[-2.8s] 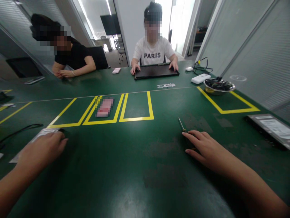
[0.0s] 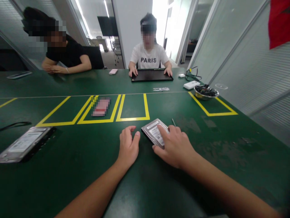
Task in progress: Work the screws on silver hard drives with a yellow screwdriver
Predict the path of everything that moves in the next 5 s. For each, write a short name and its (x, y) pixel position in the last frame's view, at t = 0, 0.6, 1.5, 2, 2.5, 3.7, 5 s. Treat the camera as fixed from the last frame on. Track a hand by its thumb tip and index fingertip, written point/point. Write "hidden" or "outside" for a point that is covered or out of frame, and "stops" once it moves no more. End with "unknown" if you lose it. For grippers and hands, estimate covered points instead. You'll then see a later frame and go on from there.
silver hard drive with white label: (158, 134) (155, 140) (155, 144) stops
left hand: (137, 132)/(135, 128) (145, 139)/(144, 131) (151, 144)/(146, 130) (151, 144)/(147, 130) (149, 143)/(147, 130) (148, 145)/(146, 130) (149, 142)/(150, 139)
right hand: (155, 145)/(159, 127) (145, 157)/(153, 137) unknown

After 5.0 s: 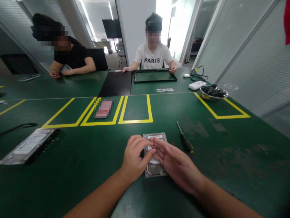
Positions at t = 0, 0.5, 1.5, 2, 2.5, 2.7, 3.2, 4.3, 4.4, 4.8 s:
left hand: (153, 149)/(153, 145) (150, 145)/(150, 146) (147, 146)/(147, 147) (146, 144)/(148, 143) (147, 144)/(148, 145) (147, 143)/(147, 145) (146, 143)/(147, 144) (140, 135)/(141, 136) stops
right hand: (166, 146)/(156, 138) (165, 150)/(154, 142) (158, 161)/(152, 150) (153, 173)/(150, 149) (153, 180)/(149, 149) (153, 180)/(149, 150) (153, 180)/(149, 150) (152, 181)/(148, 152) (152, 183)/(147, 153) (152, 184)/(146, 154)

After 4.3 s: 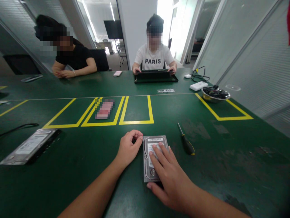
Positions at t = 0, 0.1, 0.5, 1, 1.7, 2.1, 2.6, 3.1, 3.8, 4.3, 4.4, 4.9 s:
yellow and black screwdriver: (186, 140) (186, 140) (186, 140) (186, 140) (186, 140) (186, 140) (186, 140) (186, 140) (186, 133) (156, 113) (153, 112) (143, 120)
right hand: (153, 184)/(148, 154) (153, 185)/(148, 155) (153, 186)/(147, 156) (153, 187)/(146, 156) (154, 184)/(146, 156) (154, 184)/(146, 157) (148, 185)/(146, 156) (163, 156)/(162, 152) (185, 134)/(185, 133) (156, 105)/(158, 104) (153, 104)/(154, 103) (142, 119)/(142, 116)

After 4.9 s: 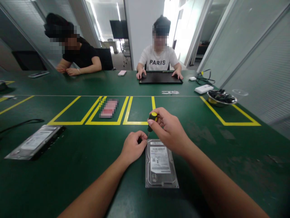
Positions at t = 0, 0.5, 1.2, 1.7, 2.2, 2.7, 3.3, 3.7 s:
yellow and black screwdriver: (152, 122) (151, 123) (147, 126) (146, 126) (146, 126) (146, 126) (149, 126) (148, 126)
right hand: (150, 121)/(150, 118) (149, 122)/(149, 119) (148, 124)/(143, 119) (145, 122)/(143, 120) (146, 121)/(144, 122) (145, 122)/(143, 120) stops

